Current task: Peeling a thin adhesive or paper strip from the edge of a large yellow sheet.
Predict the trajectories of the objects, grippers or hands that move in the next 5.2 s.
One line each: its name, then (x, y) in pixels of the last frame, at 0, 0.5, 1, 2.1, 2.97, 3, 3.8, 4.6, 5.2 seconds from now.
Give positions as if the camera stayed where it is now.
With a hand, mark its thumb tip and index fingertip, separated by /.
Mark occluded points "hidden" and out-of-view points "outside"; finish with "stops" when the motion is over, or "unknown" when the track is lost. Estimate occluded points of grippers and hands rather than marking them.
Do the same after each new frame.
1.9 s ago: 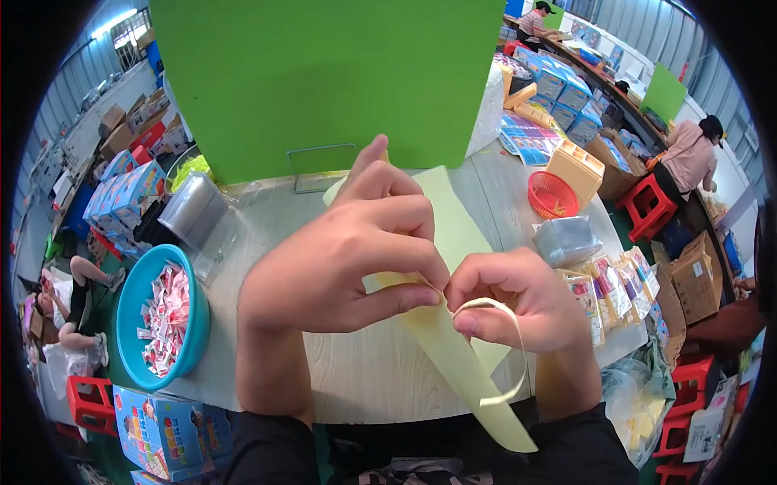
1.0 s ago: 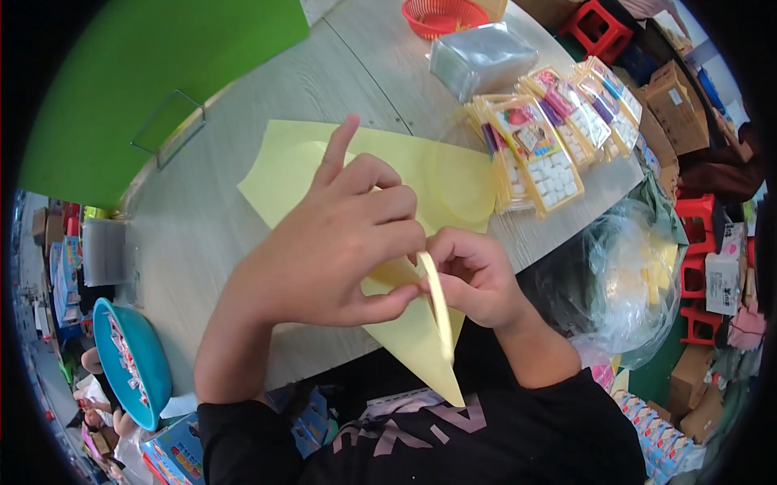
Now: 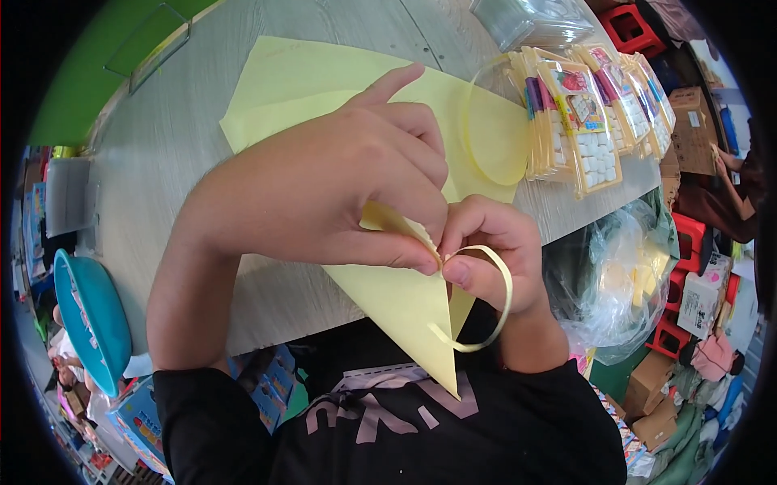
large yellow paper sheet: (388, 206) (381, 204) (390, 201) (381, 199) (376, 186) (376, 186) (376, 183) (372, 174) (361, 151)
thin yellow paper strip: (506, 279) (523, 242) (462, 196) (489, 196) (492, 227) (484, 227) (472, 225) (465, 224) (491, 216)
left hand: (408, 260)/(402, 246) (412, 267)/(405, 248) (420, 261)/(413, 248) (413, 270)/(410, 256) (398, 240)/(395, 230) (397, 239)/(394, 229) (390, 225)/(391, 212) (380, 208)/(376, 190) (377, 173)/(370, 148)
right hand: (446, 271)/(443, 254) (438, 284)/(440, 260) (455, 275)/(453, 260) (439, 298)/(449, 290) (445, 298)/(450, 285) (444, 297)/(449, 283) (435, 302)/(444, 295) (435, 307)/(446, 299) (433, 302)/(435, 286)

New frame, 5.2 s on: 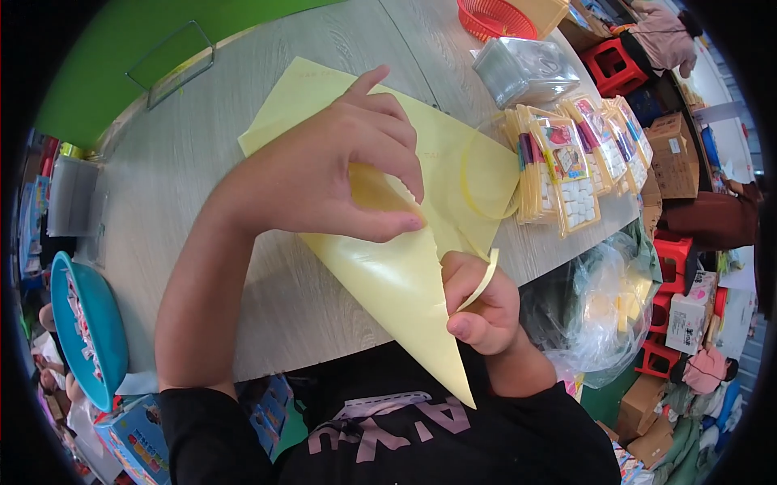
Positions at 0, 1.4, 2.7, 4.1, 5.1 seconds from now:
large yellow paper sheet: (388, 200) (418, 154) (378, 201) stops
thin yellow paper strip: (493, 257) (409, 246) (439, 276) (430, 284) (438, 275)
left hand: (402, 220)/(396, 198) (406, 227)/(399, 203) (431, 235)/(415, 221) (430, 229)/(410, 218) (428, 221)/(407, 214)
right hand: (445, 329)/(446, 316) (399, 284)/(407, 276) (426, 304)/(430, 293) (418, 312)/(427, 303) (415, 319)/(424, 310)

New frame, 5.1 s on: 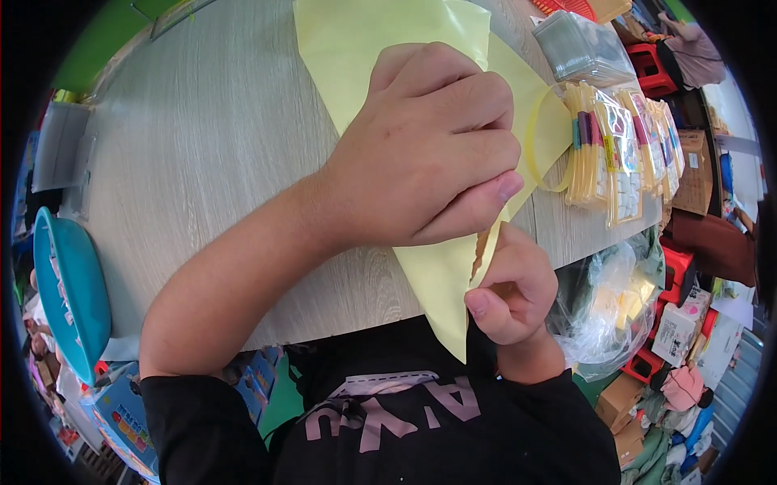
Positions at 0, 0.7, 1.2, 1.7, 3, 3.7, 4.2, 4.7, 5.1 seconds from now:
thin yellow paper strip: (490, 246) (474, 246) (477, 250) (487, 237) (501, 237) (482, 235) (491, 243) (488, 242) (472, 236)
left hand: (498, 181)/(470, 168) (491, 174)/(465, 161) (492, 175)/(466, 161) (487, 158)/(455, 145) (477, 148)/(457, 138) (469, 142)/(455, 129) (469, 131)/(451, 122) (466, 126)/(445, 118) (456, 107)/(430, 105)
right hand: (457, 294)/(469, 284) (453, 309)/(463, 299) (455, 307)/(470, 298) (445, 308)/(461, 297) (447, 325)/(470, 311) (454, 329)/(466, 313) (459, 335)/(474, 321) (457, 340)/(474, 328) (456, 337)/(470, 323)

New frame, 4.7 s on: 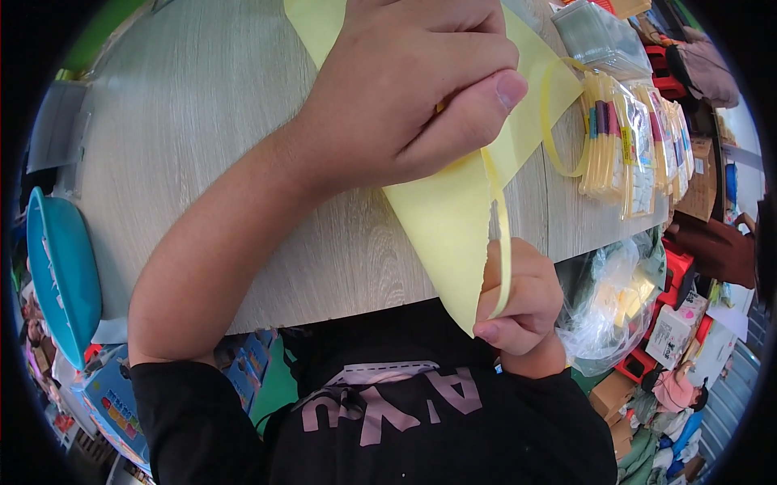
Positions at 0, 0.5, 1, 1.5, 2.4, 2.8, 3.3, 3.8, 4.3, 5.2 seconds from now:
large yellow paper sheet: (437, 121) (436, 121) (437, 119) (438, 110) (436, 96) (446, 69) (259, 61) (123, 322) (112, 450) hidden
thin yellow paper strip: (503, 224) (485, 218) (502, 217) (529, 217) (545, 223) (532, 211) (426, 131) (384, 104) stops
left hand: (487, 98)/(465, 87) (479, 75)/(450, 72) (482, 71)/(452, 69) (480, 66)/(454, 65) (469, 66)/(449, 66) (462, 62)/(444, 63) (194, 78)/(195, 82) unknown
right hand: (463, 329)/(482, 317) (463, 325)/(478, 311) (476, 333)/(486, 320) (492, 327)/(497, 311) (498, 324)/(513, 310) (499, 327)/(515, 318) (532, 187)/(543, 192) (445, 158)/(453, 122) (423, 248)/(398, 178) (489, 129)/(489, 90)

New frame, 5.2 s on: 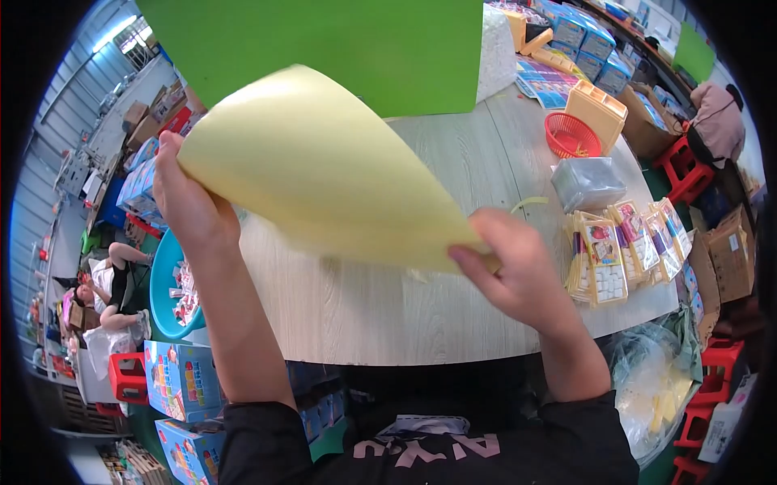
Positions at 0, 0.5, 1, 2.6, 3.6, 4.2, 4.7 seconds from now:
large yellow paper sheet: (328, 176) (398, 227) (402, 277) (404, 295) (415, 285) (417, 262) (422, 251)
left hand: (164, 142)/(186, 147) (229, 282)/(238, 270) (377, 376)/(375, 360) (341, 318)/(336, 318) (330, 294)/(322, 303) (293, 285)/(292, 294) (288, 291)/(286, 298)
right hand: (458, 253)/(458, 243) (466, 302)/(447, 282) (459, 361)/(448, 342) (450, 321)/(444, 308) (473, 282)/(468, 280) (502, 285)/(497, 249) (500, 298)/(508, 237)

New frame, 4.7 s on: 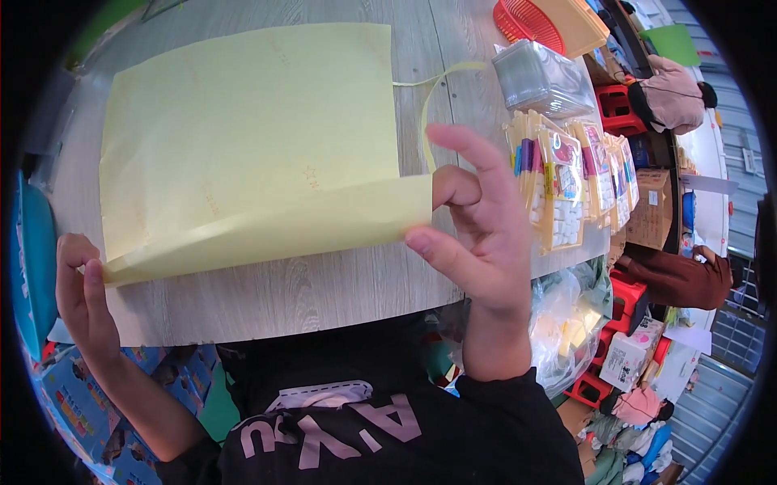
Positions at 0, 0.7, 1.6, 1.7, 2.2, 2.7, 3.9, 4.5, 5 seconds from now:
large yellow paper sheet: (261, 152) (252, 207) (251, 235) (253, 238) (256, 245) (255, 242) (248, 215) (244, 219) (242, 219)
left hand: (93, 259)/(95, 268) (178, 316)/(161, 313) (246, 334)/(235, 323) (237, 332)/(230, 321) (224, 327)/(227, 321) (274, 338)/(284, 325) (267, 326)/(275, 298) (285, 321)/(282, 300) (296, 324)/(289, 309)
right hand: (411, 243)/(433, 130) (398, 293)/(396, 282) (331, 309)/(335, 291) (331, 301)/(334, 277) (327, 300)/(328, 276) (364, 309)/(366, 281) (367, 309)/(361, 293) (346, 313)/(354, 298) (335, 318)/(339, 307)

